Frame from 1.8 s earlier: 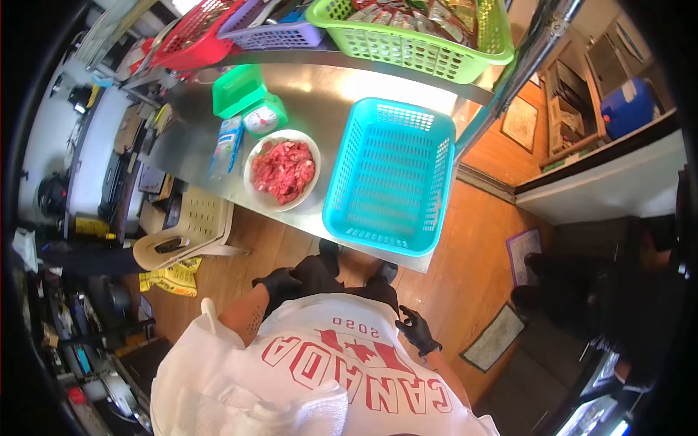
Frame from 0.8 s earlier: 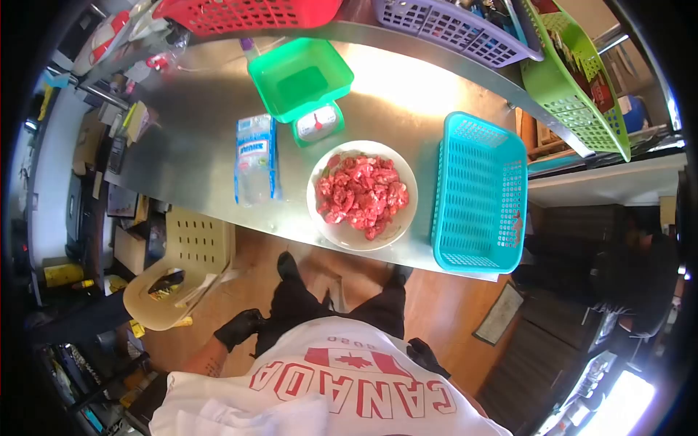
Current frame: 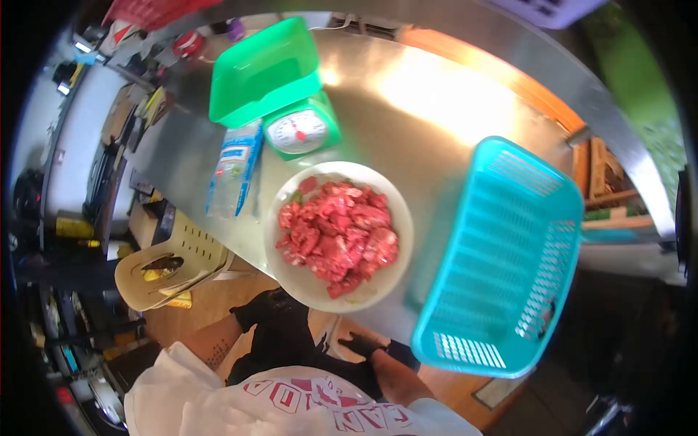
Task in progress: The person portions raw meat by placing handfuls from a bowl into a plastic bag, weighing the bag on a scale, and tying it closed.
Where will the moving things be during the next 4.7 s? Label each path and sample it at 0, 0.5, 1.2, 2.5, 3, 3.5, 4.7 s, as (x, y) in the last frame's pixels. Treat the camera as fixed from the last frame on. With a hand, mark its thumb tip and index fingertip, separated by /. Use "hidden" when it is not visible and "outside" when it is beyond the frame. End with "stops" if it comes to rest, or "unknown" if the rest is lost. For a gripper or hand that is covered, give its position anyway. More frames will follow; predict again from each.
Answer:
green kitchen scale: (289, 109) (289, 109) (289, 109) (289, 109) (289, 109) (285, 116) (277, 136)
white bowl of raw meat: (338, 237) (338, 237) (338, 237) (338, 237) (338, 237) (338, 237) (319, 254)
beige plastic stool: (340, 336) (340, 336) hidden hidden (352, 306) (343, 303) (343, 303)
left hand: (289, 307)/(293, 299) (257, 293)/(259, 293) (334, 306)/(336, 305) (188, 275)/(190, 272) (226, 185)/(206, 143) (276, 162)/(273, 111) (263, 170)/(273, 123)
right hand: (339, 344)/(342, 337) (394, 343)/(405, 340) (406, 376)/(409, 376) (340, 293)/(345, 291) (334, 305)/(337, 300) (340, 352)/(345, 336) (341, 303)/(340, 281)

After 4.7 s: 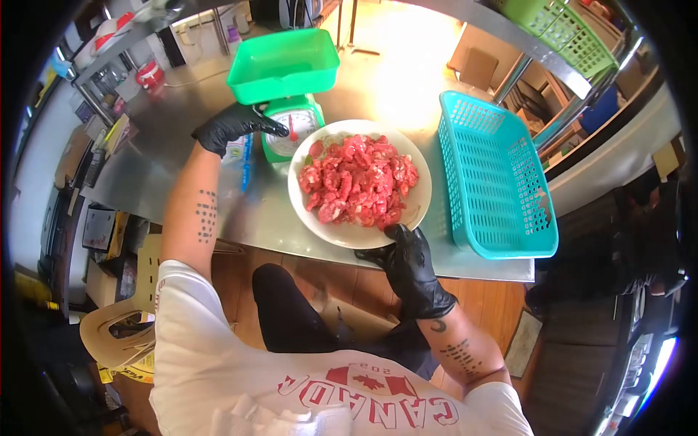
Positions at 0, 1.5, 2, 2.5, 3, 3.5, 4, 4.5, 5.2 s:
green kitchen scale: (289, 106) (248, 176) stops
white bowl of raw meat: (360, 184) (363, 169) stops
blue and white packet of plastic bags: (237, 161) (188, 186) (186, 189) (193, 235) (185, 264) (186, 255) (183, 268) (187, 263) (196, 241)
left hand: (282, 131)/(285, 95) (204, 199)/(197, 174) (177, 225)/(169, 194) (181, 267)/(180, 254) (190, 281)/(160, 259) (210, 272)/(177, 263) (174, 303)/(172, 282) (189, 283)/(172, 271) (178, 271)/(165, 251)
right hand: (398, 221)/(383, 212) (372, 245)/(372, 242) (287, 297)/(284, 288) (264, 354)/(256, 347) (221, 285)/(204, 263) (207, 279)/(193, 260) (203, 288)/(192, 261) (208, 280)/(200, 268) (214, 264)/(210, 242)

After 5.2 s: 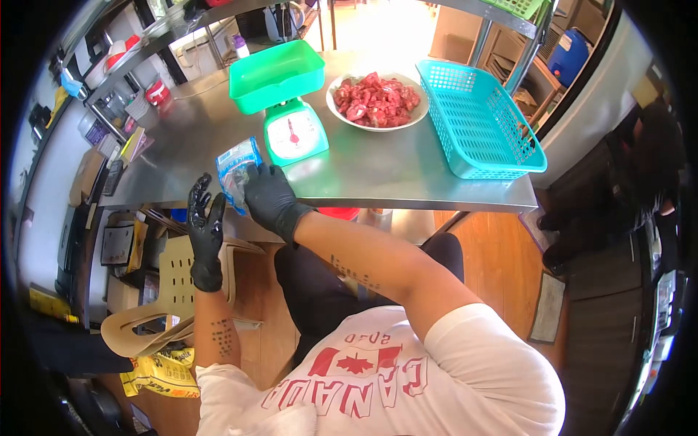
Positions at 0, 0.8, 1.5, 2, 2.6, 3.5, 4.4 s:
blue and white packet of plastic bags: (239, 173) (238, 169) (238, 169) (238, 172) (242, 185) (243, 190) (247, 191)
clear plastic bag: hidden hidden hidden hidden (262, 225) (261, 234) (273, 244)
left hand: (220, 199)/(209, 179) (230, 182)/(225, 164) (253, 200)/(251, 177) (263, 197)/(257, 178) (254, 236)/(252, 228) (255, 243)/(262, 231) (274, 255)/(282, 245)
right hand: (254, 199)/(251, 178) (250, 188)/(251, 173) (255, 194)/(254, 183) (269, 188)/(273, 185) (278, 228)/(275, 217) (272, 238)/(271, 224) (282, 241)/(280, 227)

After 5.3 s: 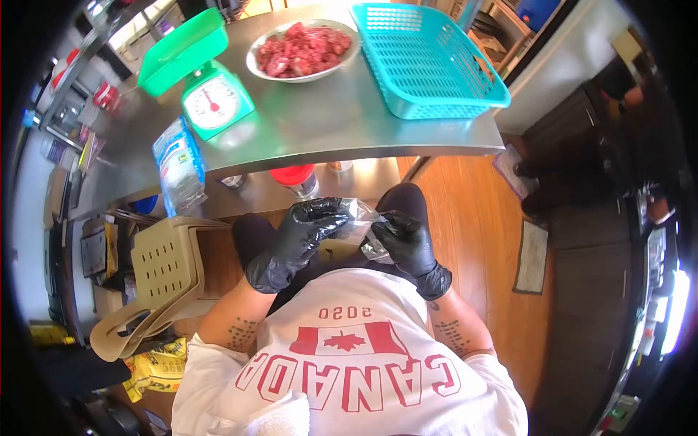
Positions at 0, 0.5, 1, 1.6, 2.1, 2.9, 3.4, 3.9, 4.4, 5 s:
clear plastic bag: (363, 222) (424, 233) (448, 239) (468, 228) (449, 233) (436, 224) (432, 216) (428, 209) (415, 196) (416, 207)
left hand: (340, 221)/(350, 208) (412, 225)/(413, 207) (424, 232)/(431, 226) (406, 233)/(416, 233) (407, 231)/(422, 228) (433, 223)/(438, 219) (434, 224)/(440, 219) (418, 216)/(424, 210) (408, 215)/(408, 196) (401, 214)/(406, 206)
right hand: (376, 227)/(374, 221) (422, 244)/(421, 236) (468, 232)/(465, 223) (499, 227)/(497, 225) (489, 232)/(487, 230) (474, 240)/(481, 232) (441, 225)/(442, 223) (441, 222)/(438, 218) (417, 211)/(419, 197) (418, 216)/(422, 204)

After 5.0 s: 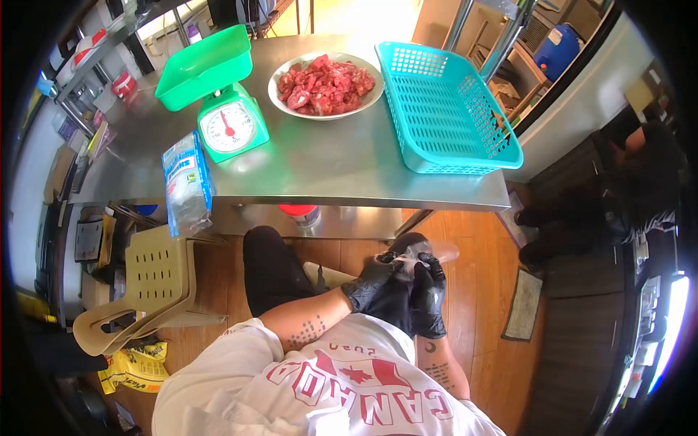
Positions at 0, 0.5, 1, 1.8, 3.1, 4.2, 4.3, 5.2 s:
clear plastic bag: (417, 258) (405, 259) (395, 264) (379, 272) (365, 291) (347, 280) (345, 284) (326, 171)
left hand: (401, 263)/(406, 255) (402, 269)/(406, 255) (394, 266)/(400, 251) (369, 271)/(381, 256) (338, 282)/(356, 269) (312, 270)/(344, 249) (316, 302)/(348, 264) (311, 197)/(321, 175)
right hand: (418, 268)/(423, 257) (410, 269)/(412, 257) (403, 267)/(409, 250) (389, 274)/(389, 256) (396, 295)/(379, 273) (364, 276)/(350, 266) (361, 290)/(349, 281) (341, 206)/(331, 184)

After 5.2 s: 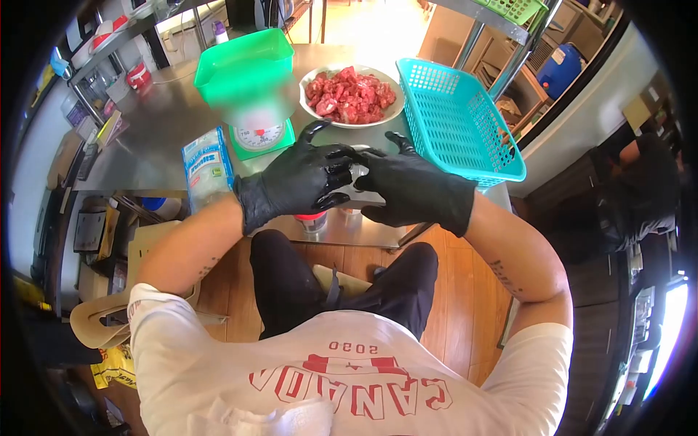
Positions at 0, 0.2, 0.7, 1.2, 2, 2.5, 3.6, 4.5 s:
clear plastic bag: (359, 174) (349, 177) (341, 161) stops
left hand: (343, 197)/(353, 178) (341, 194)/(345, 170) (325, 185)/(329, 174) (334, 173)/(336, 163) (331, 172)/(334, 156) (332, 172)/(336, 151) (335, 173)/(340, 162) (333, 174)/(336, 163)
right hand: (372, 207)/(362, 187) (360, 202)/(342, 165) (381, 95)/(371, 79) (385, 95)/(384, 89) (368, 80)/(365, 71) (365, 77)/(365, 70) (360, 75)/(356, 70) (350, 79)/(351, 69)

